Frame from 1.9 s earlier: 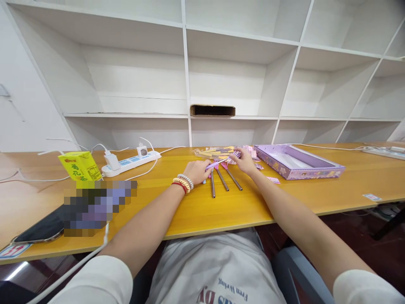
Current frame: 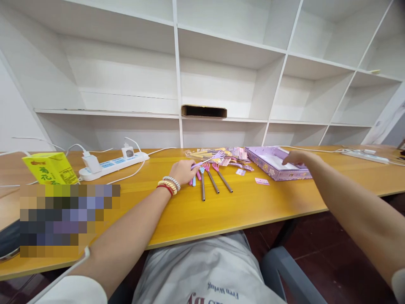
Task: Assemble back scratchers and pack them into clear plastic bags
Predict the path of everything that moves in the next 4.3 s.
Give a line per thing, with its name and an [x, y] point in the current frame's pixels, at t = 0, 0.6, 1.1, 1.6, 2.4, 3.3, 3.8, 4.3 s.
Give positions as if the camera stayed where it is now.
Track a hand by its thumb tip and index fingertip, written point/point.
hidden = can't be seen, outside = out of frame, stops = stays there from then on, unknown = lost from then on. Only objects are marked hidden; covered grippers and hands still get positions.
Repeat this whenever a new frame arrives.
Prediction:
purple telescopic back scratcher: [206, 160] [208, 161] [206, 158] [169, 132] [187, 147] [208, 148] [220, 145] [208, 151]
clear plastic bag: hidden hidden [282, 154] [195, 159] [164, 169] [164, 169] [193, 153] [180, 142]
left hand: [199, 167]/[195, 170] [201, 166]/[196, 171] [199, 163]/[194, 168] [170, 145]/[170, 148] [205, 158]/[203, 159] [197, 171]/[199, 170] [203, 160]/[202, 166] [203, 165]/[200, 162]

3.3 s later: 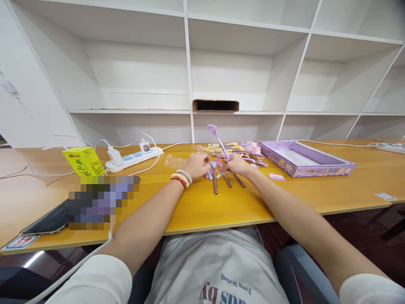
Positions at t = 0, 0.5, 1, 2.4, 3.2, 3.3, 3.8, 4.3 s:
purple telescopic back scratcher: [220, 142] [232, 139] [219, 145] [217, 152] [208, 152] [206, 152] [198, 149] [197, 150]
clear plastic bag: [177, 161] [205, 146] [192, 135] [200, 147] [187, 147] [186, 147] [181, 142] [184, 143]
left hand: [208, 165]/[210, 163] [215, 154]/[214, 160] [215, 158]/[211, 156] [208, 152]/[205, 150] [206, 146]/[205, 150] [205, 144]/[204, 148] [206, 147]/[207, 150] [205, 147]/[206, 152]
right hand: [223, 169]/[228, 164] [225, 163]/[232, 160] [223, 160]/[229, 162] [226, 151]/[234, 160] [217, 162]/[219, 161] [216, 162]/[219, 161] [216, 162]/[220, 164] [219, 169]/[215, 165]

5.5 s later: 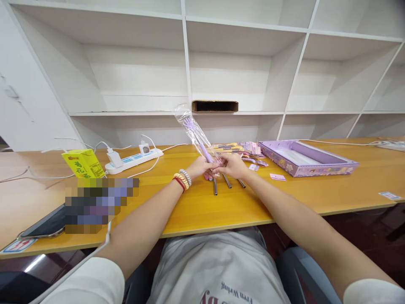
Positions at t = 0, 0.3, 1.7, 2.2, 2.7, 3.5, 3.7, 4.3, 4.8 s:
purple telescopic back scratcher: [199, 142] [200, 142] [192, 142] [194, 142] [201, 143] [211, 142] [214, 140] [225, 141] [230, 146]
clear plastic bag: [195, 133] [197, 138] [188, 136] [190, 137] [197, 137] [209, 133] [213, 129] [228, 132] [238, 136]
left hand: [222, 166]/[218, 168] [221, 162]/[217, 169] [214, 159]/[211, 164] [217, 162]/[213, 167] [219, 160]/[217, 170] [217, 177]/[217, 176] [218, 174]/[221, 166] [220, 171]/[221, 164] [215, 170]/[220, 163]
right hand: [214, 171]/[217, 164] [214, 167]/[213, 153] [213, 175]/[216, 168] [217, 165]/[215, 166] [217, 164]/[217, 164] [213, 168]/[224, 171] [214, 166]/[224, 169] [215, 160]/[224, 166] [219, 152]/[226, 162]

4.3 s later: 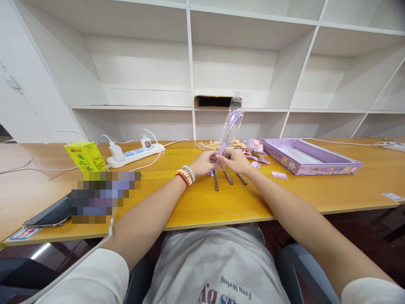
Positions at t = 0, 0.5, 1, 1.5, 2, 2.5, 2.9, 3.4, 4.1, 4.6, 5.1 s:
purple telescopic back scratcher: [228, 137] [233, 142] [232, 146] [222, 148] [218, 154] [219, 159] [220, 160] [220, 160] [218, 156] stops
clear plastic bag: [230, 127] [241, 133] [243, 139] [234, 143] [228, 152] [227, 158] [228, 159] [228, 159] [224, 154] [219, 156] [221, 153]
small pink label card: [256, 165] [256, 165] [256, 165] [256, 165] [255, 164] [251, 165] [249, 165] [248, 162] [245, 154] [234, 151] [239, 149]
left hand: [221, 167]/[223, 160] [217, 166]/[222, 159] [216, 149]/[217, 163] [204, 142]/[202, 159] [196, 152]/[195, 159] [197, 155]/[195, 162] [197, 155]/[196, 162] [197, 153]/[196, 161] [194, 150]/[191, 157] stops
right hand: [217, 156]/[226, 162] [221, 148]/[228, 158] [216, 155]/[228, 164] [218, 168]/[220, 167] [254, 167]/[258, 163] [249, 171]/[255, 166] [246, 173]/[250, 168] [242, 172]/[246, 169] [245, 165]/[246, 162] [233, 151]/[237, 153] [241, 150]/[243, 151]

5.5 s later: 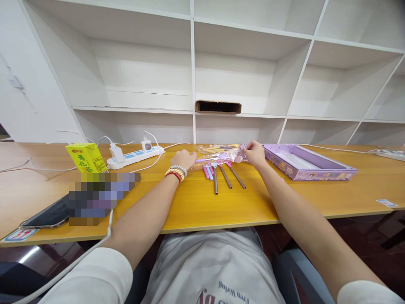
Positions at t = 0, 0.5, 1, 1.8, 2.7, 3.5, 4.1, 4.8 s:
small pink label card: [242, 150] [241, 152] [242, 152] [241, 152] [238, 154] [238, 155] stops
right hand: [244, 151]/[247, 150] [237, 151]/[244, 152] [241, 150]/[247, 150] [240, 151]/[247, 149] [238, 151]/[246, 150] [238, 153]/[243, 155] [239, 153]/[241, 156] [241, 157]/[242, 149]

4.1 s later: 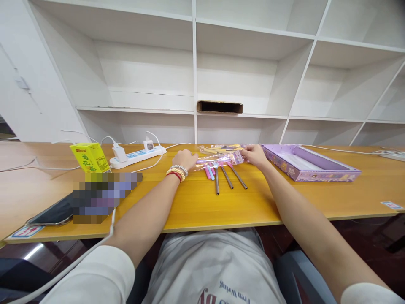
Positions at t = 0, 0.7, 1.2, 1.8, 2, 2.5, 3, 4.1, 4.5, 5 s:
right hand: [241, 153]/[243, 156] [243, 157]/[244, 149] [243, 160]/[244, 154] [242, 162]/[244, 153] [241, 162]/[244, 154] [239, 160]/[240, 153] [235, 155]/[237, 152] [242, 151]/[239, 151] [240, 151]/[238, 156] [243, 147]/[239, 150]

